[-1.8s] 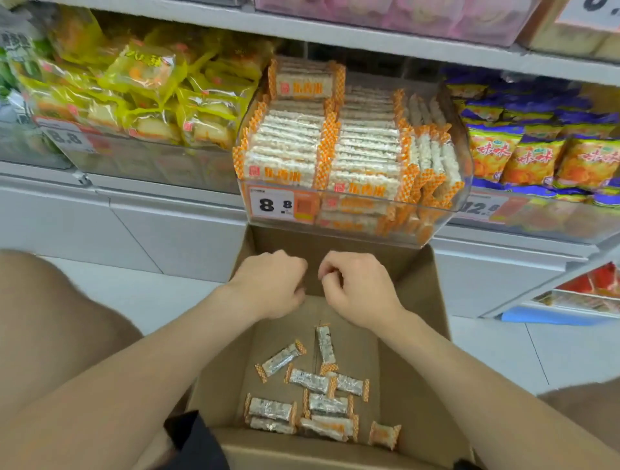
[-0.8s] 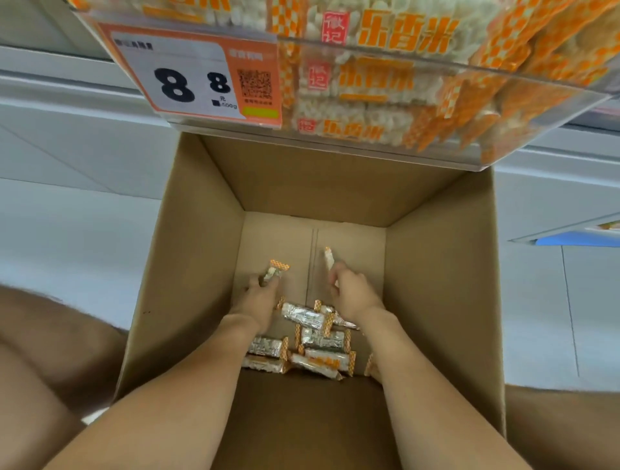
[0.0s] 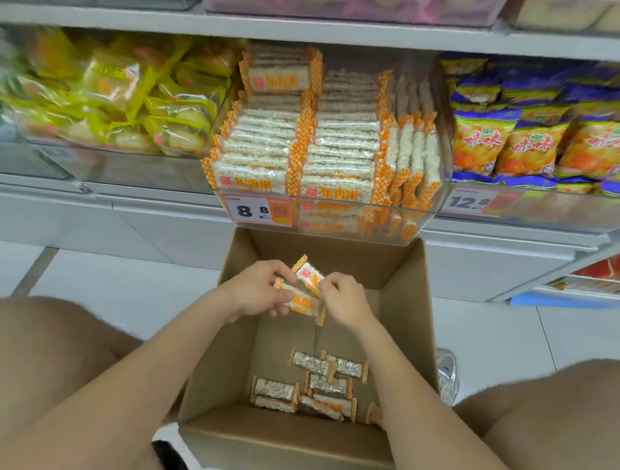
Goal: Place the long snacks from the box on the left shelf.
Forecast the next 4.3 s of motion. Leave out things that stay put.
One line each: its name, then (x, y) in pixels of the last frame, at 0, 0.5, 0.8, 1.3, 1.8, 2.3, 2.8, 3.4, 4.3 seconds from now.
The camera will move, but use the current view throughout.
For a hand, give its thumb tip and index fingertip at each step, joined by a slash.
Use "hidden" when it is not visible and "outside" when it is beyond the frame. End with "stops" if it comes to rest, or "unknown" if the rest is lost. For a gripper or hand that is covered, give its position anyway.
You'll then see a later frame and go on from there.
orange and white rice bar: (299, 300) (272, 282) (218, 209) hidden hidden hidden hidden hidden hidden
orange and white rice bar: (312, 277) (307, 240) (290, 214) (292, 112) (262, 90) (270, 92) (270, 92) hidden hidden
orange and white rice bar: (275, 390) (275, 390) (275, 390) (275, 390) (275, 390) (275, 390) (275, 390) (279, 394) (310, 337)
orange and white rice bar: (321, 408) (321, 408) (321, 408) (321, 408) (321, 408) (321, 408) (321, 408) (319, 382) (333, 316)
left hand: (290, 295)/(295, 286) (250, 247)/(269, 252) (267, 185)/(263, 194) (249, 153)/(234, 121) (261, 197)/(256, 140) (245, 187)/(243, 157) (273, 359)/(273, 363) (268, 393)/(286, 378) (299, 354)/(302, 321)
right hand: (324, 283)/(324, 298) (325, 238)/(331, 261) (285, 214)/(277, 197) (316, 133)/(317, 99) (288, 99)/(289, 99) (282, 128)/(285, 100) (337, 365)/(342, 375) (334, 380)/(315, 367) (343, 315)/(342, 322)

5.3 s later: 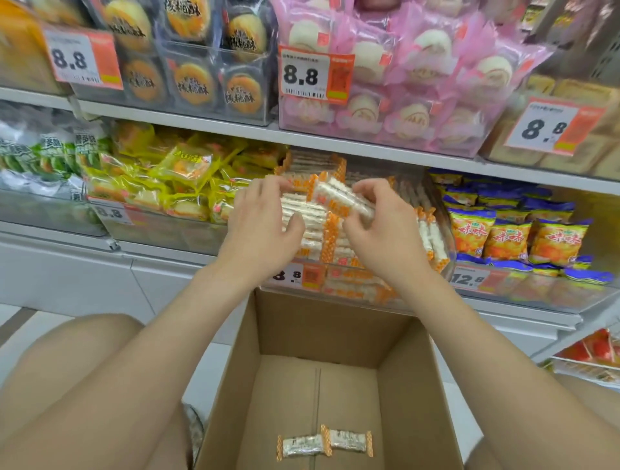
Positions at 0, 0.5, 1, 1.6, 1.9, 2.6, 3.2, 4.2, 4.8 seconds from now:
orange and white rice bar: (344, 200) (299, 191) (300, 191) (305, 192) (305, 192) (305, 192) (305, 192) hidden hidden
orange and white rice bar: (302, 446) (302, 446) (302, 446) (302, 446) (311, 442) (304, 418) (324, 364) hidden hidden
orange and white rice bar: (348, 441) (348, 441) (348, 441) (348, 441) (342, 434) (343, 398) (329, 337) (305, 190) (297, 194)
left hand: (299, 213)/(289, 186) (301, 248)/(286, 231) (297, 235)/(286, 222) (315, 407)/(317, 413) (297, 445)/(300, 437) (297, 429)/(299, 408) (307, 358)/(318, 353) (280, 224)/(275, 199) (287, 233)/(288, 196)
right hand: (352, 214)/(352, 191) (320, 204)/(308, 176) (320, 194)/(316, 180) (364, 414)/(366, 420) (365, 451)/(353, 439) (348, 411)/(345, 403) (339, 338)/(323, 331) (326, 199)/(329, 188) (318, 204)/(309, 175)

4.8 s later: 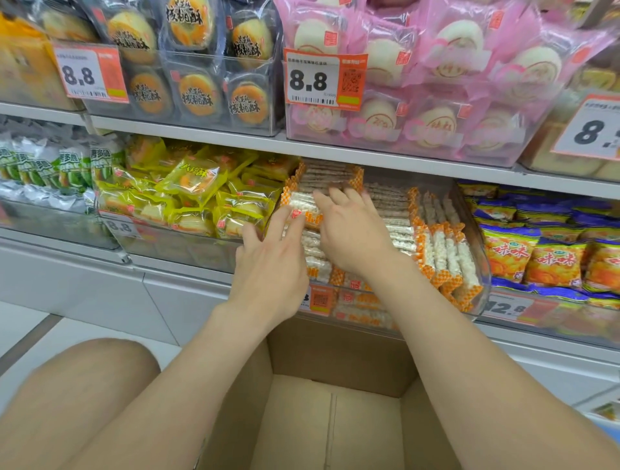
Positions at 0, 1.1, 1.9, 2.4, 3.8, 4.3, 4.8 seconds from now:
orange and white rice bar: (306, 208) (317, 226) (317, 226) (317, 226) (317, 226) hidden hidden
orange and white rice bar: outside outside outside outside (323, 311) hidden hidden
orange and white rice bar: outside outside outside outside (339, 327) (316, 221) (308, 233)
left hand: (294, 251)/(296, 211) (333, 400)/(330, 403) outside outside (333, 344)/(344, 304) (288, 245)/(288, 191) (283, 244)/(298, 210)
right hand: (330, 219)/(320, 187) (378, 432)/(378, 443) outside outside (340, 329)/(345, 320) (343, 233)/(342, 210) (326, 236)/(323, 205)

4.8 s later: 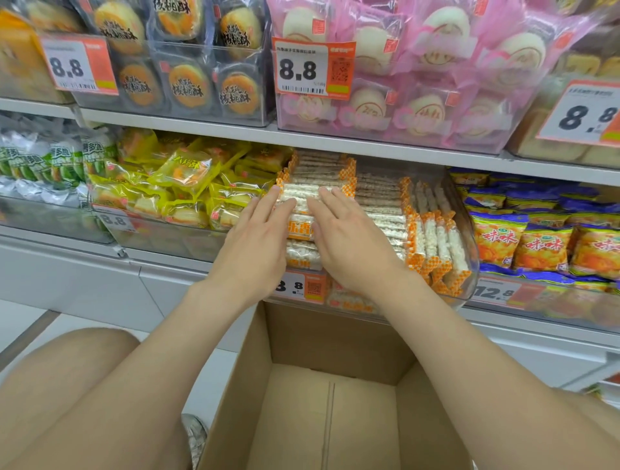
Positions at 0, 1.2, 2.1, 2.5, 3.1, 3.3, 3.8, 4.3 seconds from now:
orange and white rice bar: (301, 223) (306, 261) (306, 261) (306, 261) (306, 261) (306, 261) hidden hidden
orange and white rice bar: outside outside (338, 465) outside (317, 400) (312, 354) (287, 237) (300, 234)
orange and white rice bar: outside outside outside outside (333, 448) (345, 388) (330, 258) (380, 219)
left hand: (277, 233)/(291, 200) outside outside outside (315, 420)/(318, 412) (331, 372)/(334, 368) (283, 239)/(298, 230) (284, 230)/(298, 215)
right hand: (319, 225)/(315, 195) outside outside outside (378, 426)/(370, 425) (345, 385)/(337, 359) (343, 261)/(334, 242) (388, 227)/(387, 210)

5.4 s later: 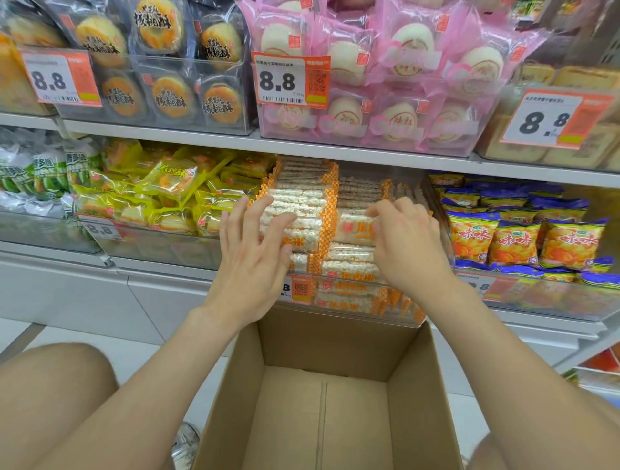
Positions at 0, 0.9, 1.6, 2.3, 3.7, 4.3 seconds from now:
orange and white rice bar: (293, 238) hidden hidden hidden (304, 228) (304, 228)
orange and white rice bar: (358, 229) (357, 244) (372, 190) hidden (367, 172) (367, 172)
left hand: (283, 246)/(290, 219) (341, 240)/(352, 205) (344, 241)/(327, 191) (350, 232)/(323, 192) (316, 252)/(307, 204) (305, 257)/(280, 207)
right hand: (381, 229)/(372, 210) (373, 238)/(366, 208) (399, 215)/(397, 183) (361, 188)/(364, 154) (335, 234)/(351, 209) (365, 253)/(392, 231)

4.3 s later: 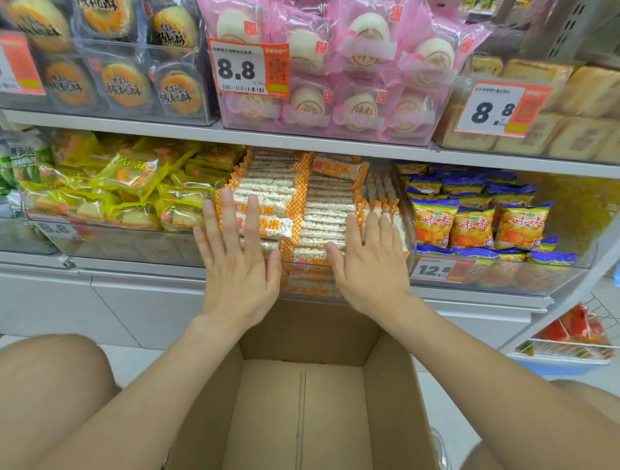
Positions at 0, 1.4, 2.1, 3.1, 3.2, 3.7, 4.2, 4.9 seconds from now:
clear plastic snack bin: (312, 235) (315, 221) stops
orange and white rice bar: (263, 225) (263, 225) (262, 202) stops
left hand: (273, 248)/(246, 198) (267, 269)/(229, 239) (263, 271)/(257, 215) (258, 257)/(242, 200) (253, 254)/(244, 200) (258, 254)/(257, 205) (289, 271)/(296, 253) (265, 376)/(256, 368)
right hand: (333, 242)/(359, 219) (368, 266)/(411, 234) (284, 206)/(289, 190) (261, 219)/(266, 182) (260, 221)/(268, 184) (301, 221)/(318, 179) (331, 247)/(336, 211) (337, 362)/(338, 372)

